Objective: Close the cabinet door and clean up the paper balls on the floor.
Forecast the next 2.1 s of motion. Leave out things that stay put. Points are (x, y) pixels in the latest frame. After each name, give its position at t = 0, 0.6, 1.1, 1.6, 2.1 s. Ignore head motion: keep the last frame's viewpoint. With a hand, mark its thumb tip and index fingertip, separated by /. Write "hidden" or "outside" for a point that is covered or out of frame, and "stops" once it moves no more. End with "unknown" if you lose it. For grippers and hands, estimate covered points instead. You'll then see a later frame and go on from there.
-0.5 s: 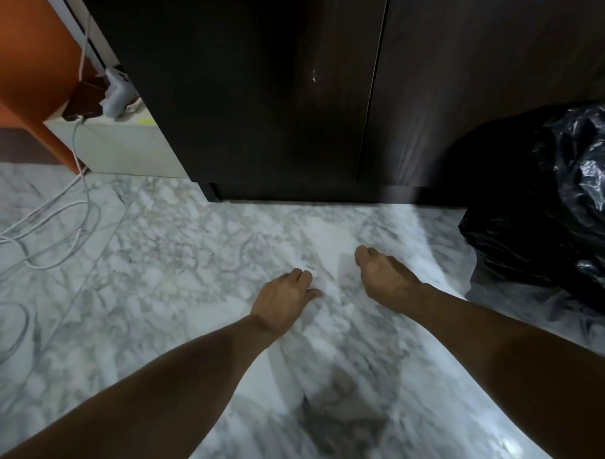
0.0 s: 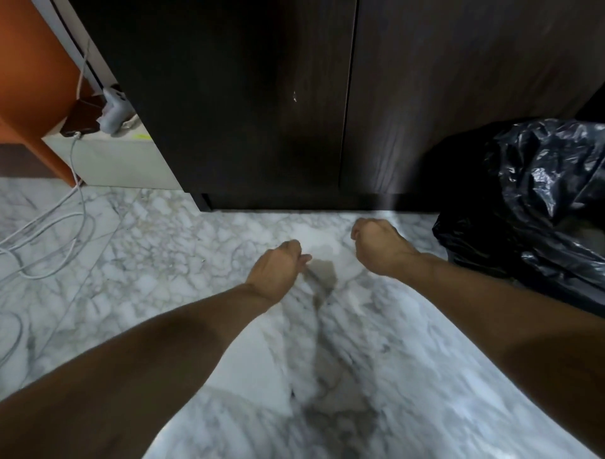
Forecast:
trash bin lined with a black bag: (534, 218) (534, 218) (534, 218) (524, 238) (507, 240)
left hand: (309, 251)/(293, 255) (535, 125)/(507, 146) outside/(565, 182) (542, 179)/(535, 152) (521, 174)/(492, 138)
right hand: (370, 241)/(358, 239) (569, 121)/(563, 150) outside outside outside

